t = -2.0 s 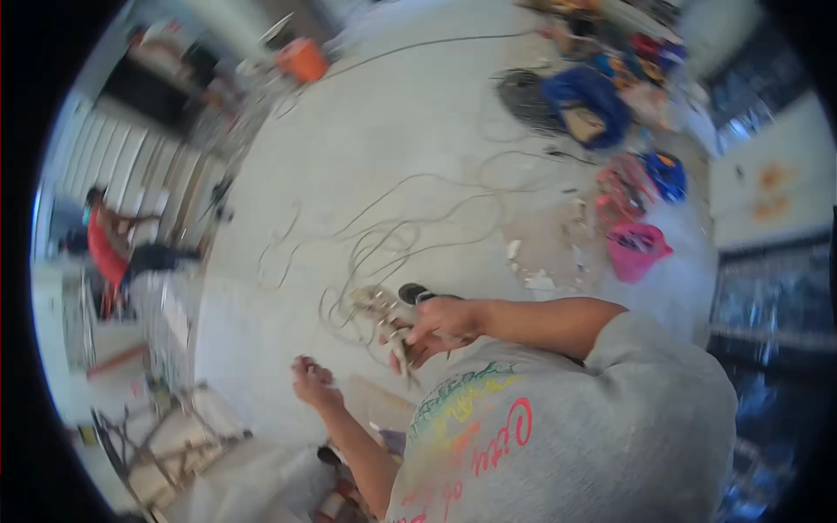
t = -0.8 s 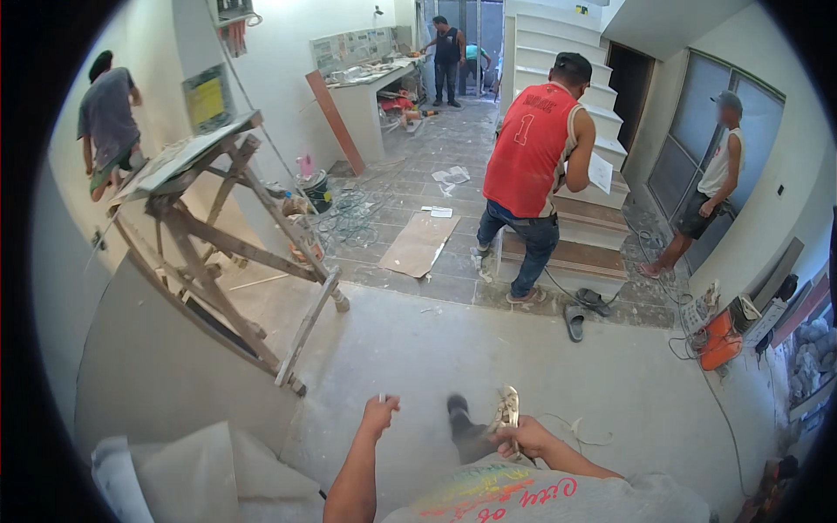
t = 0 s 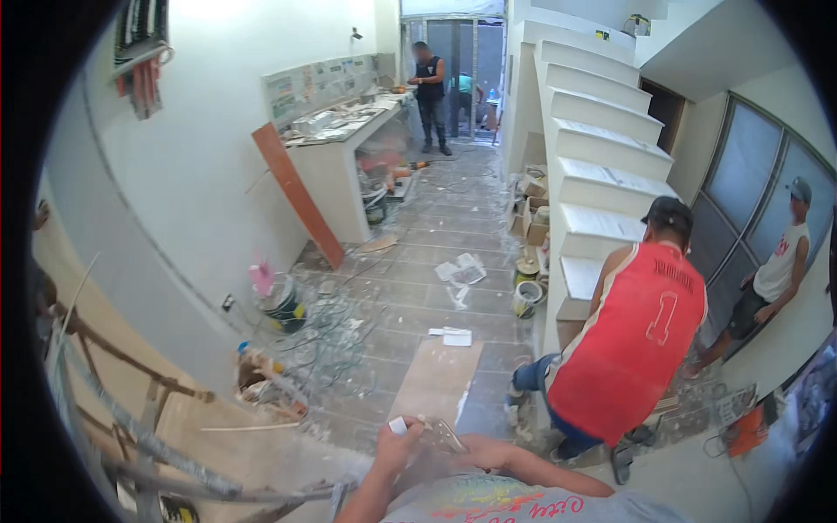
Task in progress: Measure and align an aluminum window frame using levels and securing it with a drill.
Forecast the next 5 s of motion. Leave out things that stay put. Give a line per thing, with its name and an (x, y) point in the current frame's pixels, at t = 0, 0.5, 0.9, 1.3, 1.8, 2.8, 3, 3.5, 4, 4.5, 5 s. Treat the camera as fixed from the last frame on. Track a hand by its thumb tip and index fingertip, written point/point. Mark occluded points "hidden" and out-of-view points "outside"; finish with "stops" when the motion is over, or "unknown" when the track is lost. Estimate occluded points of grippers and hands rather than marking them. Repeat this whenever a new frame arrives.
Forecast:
metal locking pliers: (446, 438) (454, 222) (449, 167) (465, 162) (487, 128) (489, 88) stops
small white bracket piece: (398, 426) (421, 220) hidden hidden hidden (477, 91) (479, 89) (482, 88) stops
left hand: (420, 423)/(420, 425) (434, 219)/(436, 226) (366, 272)/(365, 270) (392, 201)/(388, 206) (432, 163)/(426, 167) (480, 91)/(481, 93) (481, 89)/(482, 90) (484, 88)/(485, 89) stops
right hand: (450, 467)/(437, 454) (457, 232)/(445, 229) (451, 174)/(444, 174) (462, 164)/(460, 166) (483, 129)/(482, 131) (488, 89)/(486, 89) (492, 84)/(489, 85) stops

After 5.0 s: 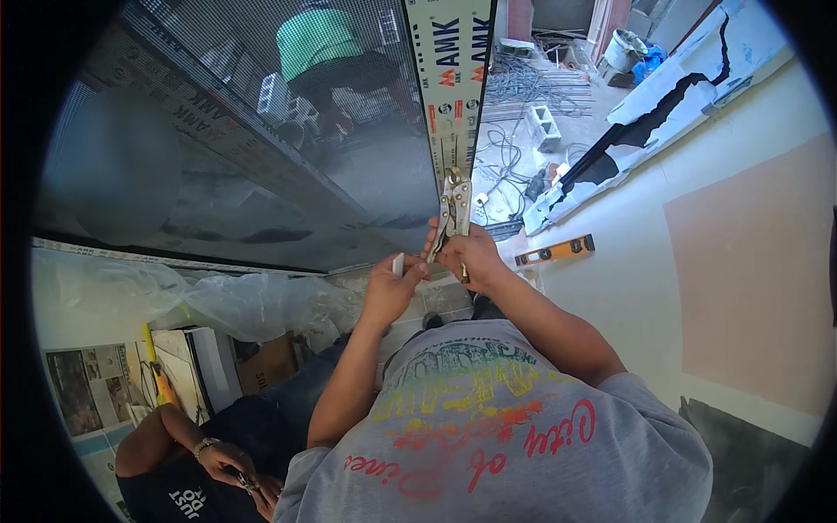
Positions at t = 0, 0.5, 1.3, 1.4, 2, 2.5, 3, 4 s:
metal locking pliers: (454, 213) (501, 224) (515, 297) (503, 305) (338, 403) (309, 443) (304, 470) (366, 326)
small white bracket piece: (398, 264) (449, 202) (421, 303) (418, 308) (308, 396) (298, 444) (297, 471) (316, 297)
left hand: (419, 264)/(419, 267) (460, 208)/(450, 180) (450, 308)/(454, 305) (447, 313)/(448, 312) (317, 392)/(313, 389) (304, 441)/(306, 442) (299, 464)/(301, 464) (330, 285)/(334, 292)
right hand: (445, 248)/(433, 222) (499, 263)/(480, 233) (497, 320)/(494, 285) (493, 319)/(481, 298) (348, 400)/(352, 398) (165, 382)/(163, 380) (157, 379)/(152, 380) (502, 200)/(496, 200)

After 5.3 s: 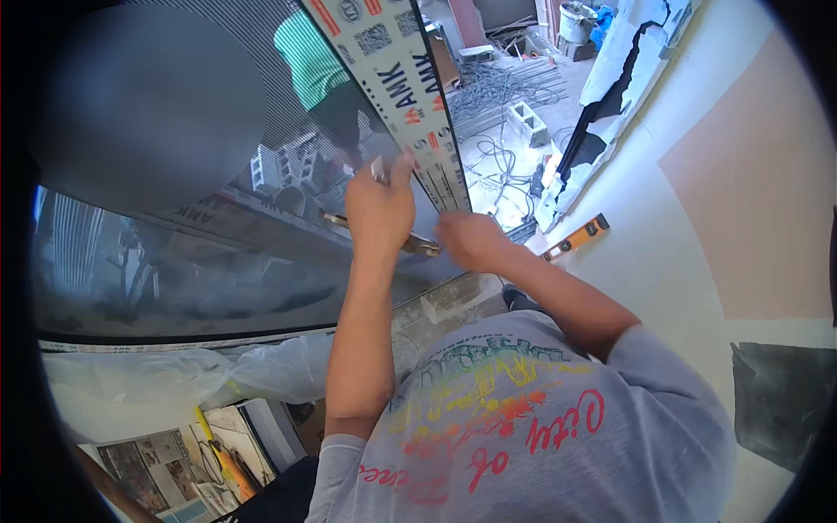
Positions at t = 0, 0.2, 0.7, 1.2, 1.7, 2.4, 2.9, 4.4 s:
metal locking pliers: (412, 243) (415, 262) (438, 292) (439, 293) (434, 298) (427, 286) (467, 255) (482, 234)
small white bracket piece: (378, 170) (396, 184) (430, 227) (435, 233) (427, 242) (420, 234) (445, 213) (460, 200)
left hand: (407, 157)/(405, 174) (415, 177)/(411, 182) (448, 228)/(443, 216) (451, 233)/(449, 224) (445, 241)/(445, 231) (437, 231)/(438, 224) (460, 211)/(455, 194) (478, 205)/(476, 181)
right hand: (435, 251)/(443, 246) (479, 205)/(487, 209) (475, 202)/(480, 206) (466, 205)/(470, 207) (470, 204)/(472, 204) (459, 183)/(464, 184) (474, 195)/(483, 191) (495, 178)/(498, 178)

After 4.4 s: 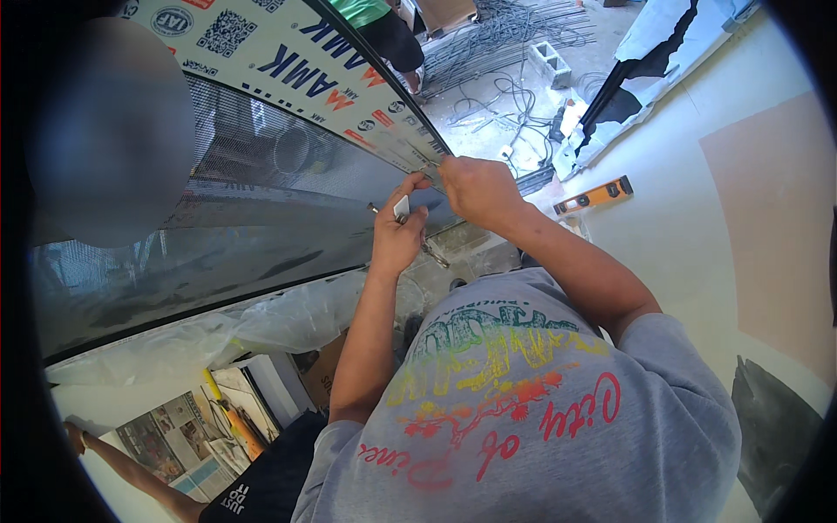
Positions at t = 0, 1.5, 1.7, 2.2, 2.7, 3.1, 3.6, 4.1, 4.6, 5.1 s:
metal locking pliers: (429, 251) (312, 370) (319, 421) (323, 460) (312, 480) (318, 491) outside outside outside outside
small white bracket piece: (402, 208) (276, 348) (287, 405) (312, 458) (308, 480) (314, 491) (371, 522) outside outside outside
left hand: (425, 212)/(424, 179) (294, 355)/(286, 333) (299, 408)/(294, 397) (310, 452)/(314, 450) (303, 472)/(308, 471) (310, 484)/(313, 483) (363, 517)/(370, 517) outside outside outside
right hand: (446, 176)/(453, 175) (346, 316)/(352, 314) (334, 390)/(338, 386) (239, 438)/(239, 438) (234, 469)/(234, 468) (242, 467)/(237, 470) (338, 504)/(344, 504) (520, 460)/(512, 457) (544, 520)/(538, 515) outside

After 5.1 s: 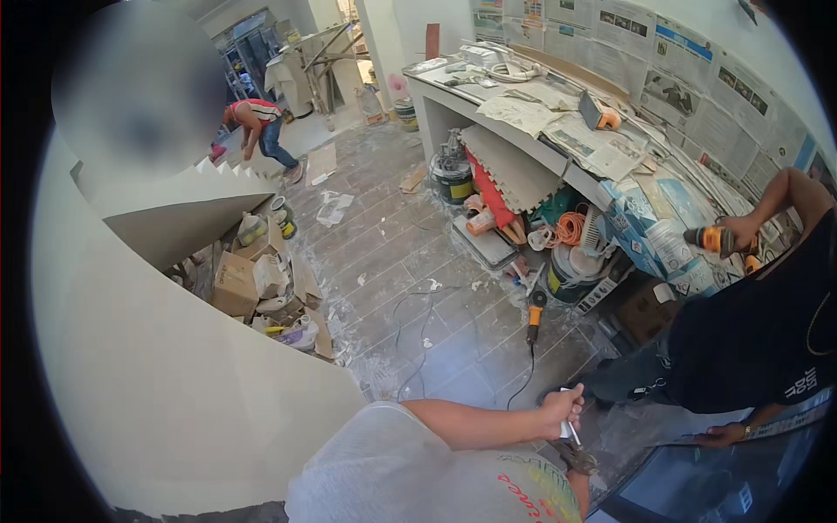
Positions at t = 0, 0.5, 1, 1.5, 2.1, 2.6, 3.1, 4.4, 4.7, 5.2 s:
metal locking pliers: (572, 452) (689, 508) outside outside outside outside outside stops
small white bracket piece: (565, 392) (686, 493) outside outside outside outside outside stops
left hand: (586, 382)/(581, 399) (708, 475)/(700, 485) outside outside outside outside outside outside stops
right hand: (560, 459)/(576, 434) (684, 509)/(686, 501) outside outside outside outside outside stops

